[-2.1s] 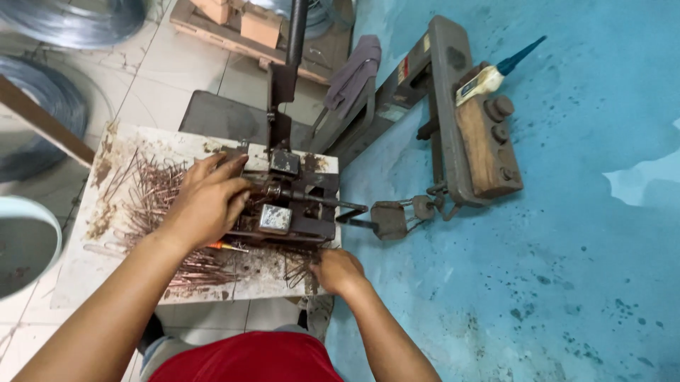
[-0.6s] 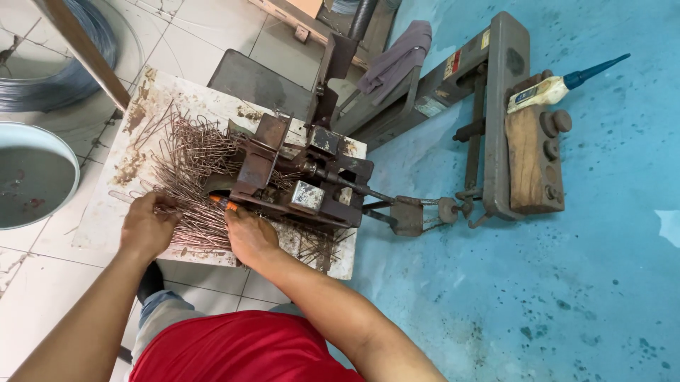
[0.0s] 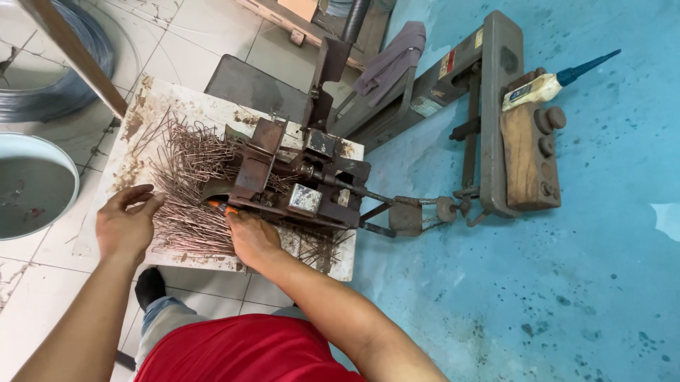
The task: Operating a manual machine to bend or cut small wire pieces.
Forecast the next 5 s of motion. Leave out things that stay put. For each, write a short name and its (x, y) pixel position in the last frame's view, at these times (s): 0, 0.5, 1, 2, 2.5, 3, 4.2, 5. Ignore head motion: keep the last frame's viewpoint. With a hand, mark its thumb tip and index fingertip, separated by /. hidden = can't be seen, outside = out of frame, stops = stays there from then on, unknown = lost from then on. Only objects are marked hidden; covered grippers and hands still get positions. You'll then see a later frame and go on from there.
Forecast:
bent copper wire piece: hidden (220, 201) (280, 220) (290, 190) (299, 165) (298, 165) hidden hidden
left hand: (162, 192)/(149, 189) (208, 178)/(197, 181) (287, 208)/(279, 213) (271, 166)/(269, 171) (262, 158)/(260, 153) (281, 190)/(279, 164) (271, 180)/(277, 160) (271, 190)/(289, 151)
right hand: (248, 232)/(230, 216) (226, 231)/(231, 208) (284, 228)/(270, 232) (317, 224)/(311, 219) (344, 183)/(343, 181) (321, 171)/(320, 172) (366, 213)/(368, 211) (346, 241)/(353, 223)

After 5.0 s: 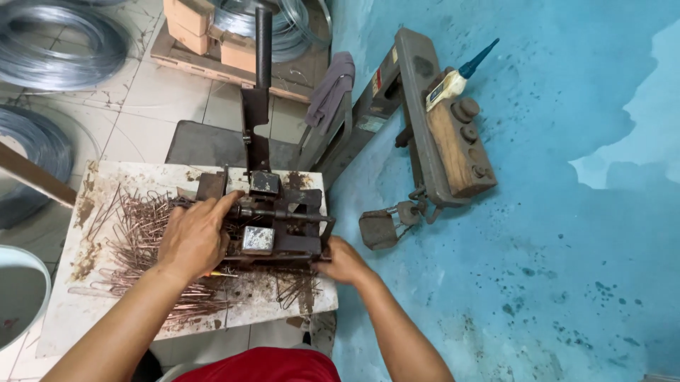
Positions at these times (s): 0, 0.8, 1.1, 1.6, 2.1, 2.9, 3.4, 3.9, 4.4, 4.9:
black-handled clamp lever: (262, 88) (264, 94) (268, 137) (264, 246) (265, 247) (263, 249) (265, 249) stops
metal crank handle: (326, 233) (324, 243) (328, 243) (336, 218) (326, 223) (319, 220) (333, 184) (329, 246) (324, 219) (331, 211)
left hand: (222, 239)/(231, 198) (289, 60)/(260, 31) (303, 120)/(286, 129) (291, 284)/(277, 287) (285, 280)/(275, 286) (281, 284)/(272, 289) (285, 285)/(273, 291) (286, 282)/(278, 286) stops
right hand: (315, 269)/(319, 250) (320, 249)/(323, 243) (322, 287)/(321, 264) (377, 233)/(379, 221) (328, 249)/(326, 246) (330, 236)/(334, 238) (359, 169)/(360, 155) (355, 297)/(363, 290) (331, 230)/(330, 230) (372, 226)/(376, 217)

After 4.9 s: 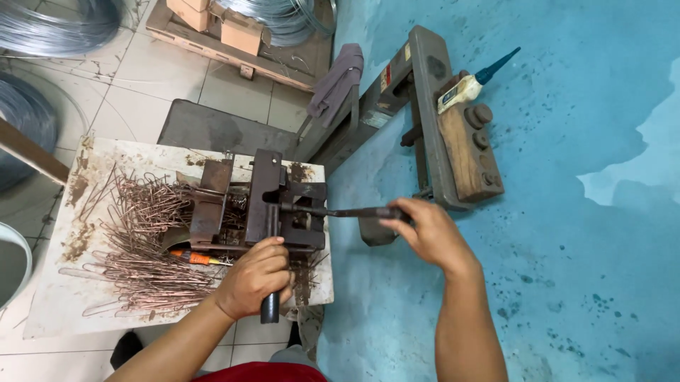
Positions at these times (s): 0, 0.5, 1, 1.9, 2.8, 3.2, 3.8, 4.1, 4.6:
black-handled clamp lever: (272, 240) (279, 225) (277, 110) (272, 79) stops
metal crank handle: (353, 213) (373, 270) (375, 286) (354, 261) (340, 235) stops
left hand: (292, 279)/(286, 281) (309, 256)/(293, 265) (302, 99)/(285, 77) (225, 214)/(229, 211) (150, 243)/(153, 237) (140, 286)/(140, 275) (162, 277)/(156, 264) (140, 280)/(156, 258) (137, 264)/(138, 257)
right hand: (380, 226)/(383, 217) (353, 274)/(365, 294) (343, 282)/(368, 303) (331, 278)/(337, 276) (201, 285)/(201, 274) (195, 274)/(197, 273) (224, 275)/(232, 275) (232, 272)/(241, 272) (230, 279)/(233, 274)

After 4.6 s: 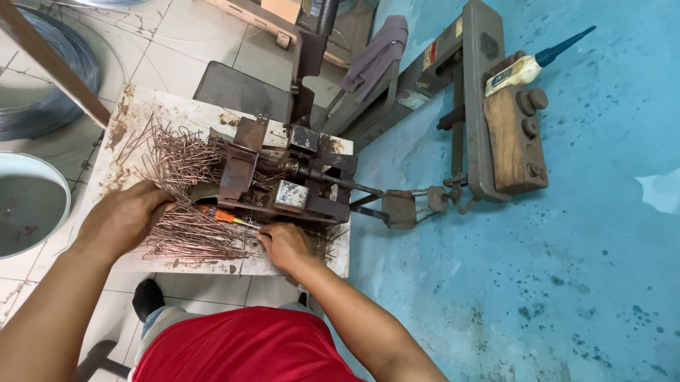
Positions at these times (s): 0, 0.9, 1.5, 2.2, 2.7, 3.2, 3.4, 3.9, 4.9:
metal crank handle: (365, 201) (365, 201) (365, 201) (365, 201) (365, 201) (365, 201) (365, 201) (365, 201) (370, 161)
bent copper wire piece: (191, 207) (287, 214) (313, 225) (290, 162) (279, 160) (282, 162) (281, 164) hidden hidden
left hand: (173, 207)/(174, 200) (292, 199)/(292, 193) (315, 195)/(315, 193) (255, 149)/(255, 144) (239, 145)/(241, 145) (261, 180)/(263, 158) (265, 179)/(262, 161) (253, 170)/(258, 166) (254, 179)/(277, 142)
right hand: (256, 235)/(259, 232) (293, 208)/(291, 215) (311, 203)/(299, 210) (330, 181)/(326, 180) (321, 175)/(322, 172) (299, 169)/(300, 165) (297, 170)/(298, 166) (261, 218)/(261, 213) (353, 201)/(368, 159)

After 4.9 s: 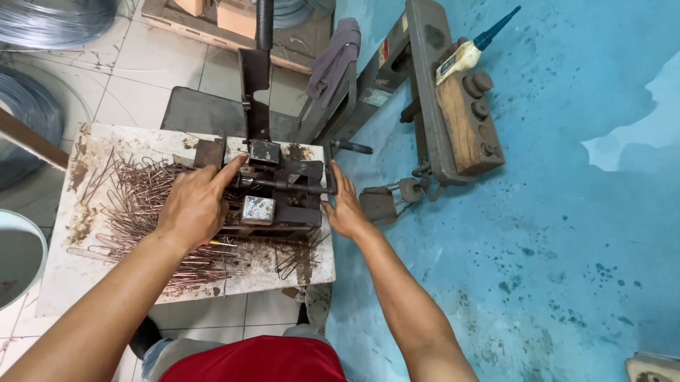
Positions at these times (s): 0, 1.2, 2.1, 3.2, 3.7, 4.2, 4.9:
black-handled clamp lever: (263, 50) (273, 48) (267, 218) stops
metal crank handle: (330, 168) (335, 221) (351, 161) (331, 185) (351, 170) (331, 229) (331, 217)
left hand: (219, 203)/(236, 162) (301, 25)/outside (294, 263)/(287, 261) (288, 255)/(275, 263) stops
right hand: (325, 208)/(332, 166) (315, 273)/(323, 233) (367, 140)/(377, 128) (337, 184)/(335, 179) (378, 167)/(380, 151) (338, 272)/(340, 262) (323, 258)/(331, 250)

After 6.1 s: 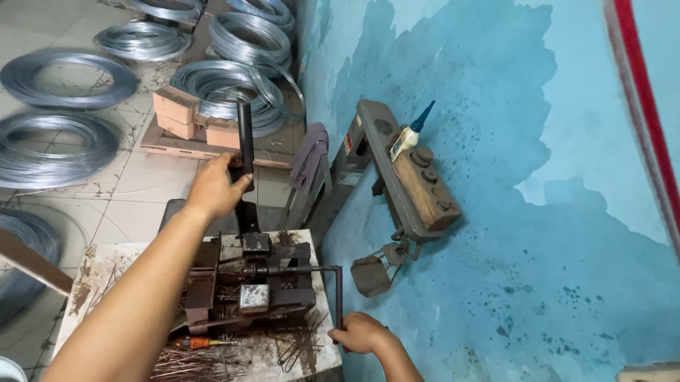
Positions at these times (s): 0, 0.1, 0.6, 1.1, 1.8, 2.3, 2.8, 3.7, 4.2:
metal crank handle: (339, 297) (339, 298) (334, 290) (323, 274) stops
bent copper wire piece: hidden hidden hidden hidden hidden (162, 338) (231, 296) (237, 269) (239, 274)
left hand: (248, 176)/(236, 156) (248, 180)/(234, 155) (225, 276)/(220, 274) (209, 269)/(211, 258) (153, 354)/(144, 354) (139, 333)/(135, 335) (204, 286)/(205, 282) (219, 292)/(219, 271) (229, 284)/(227, 272)
right hand: (328, 333)/(351, 346) (328, 333)/(351, 343) (327, 325)/(340, 335) (304, 333)/(312, 321) (181, 353)/(182, 350) (187, 353)/(186, 342) (267, 308)/(271, 312) (254, 270)/(257, 269) (249, 284)/(251, 283)

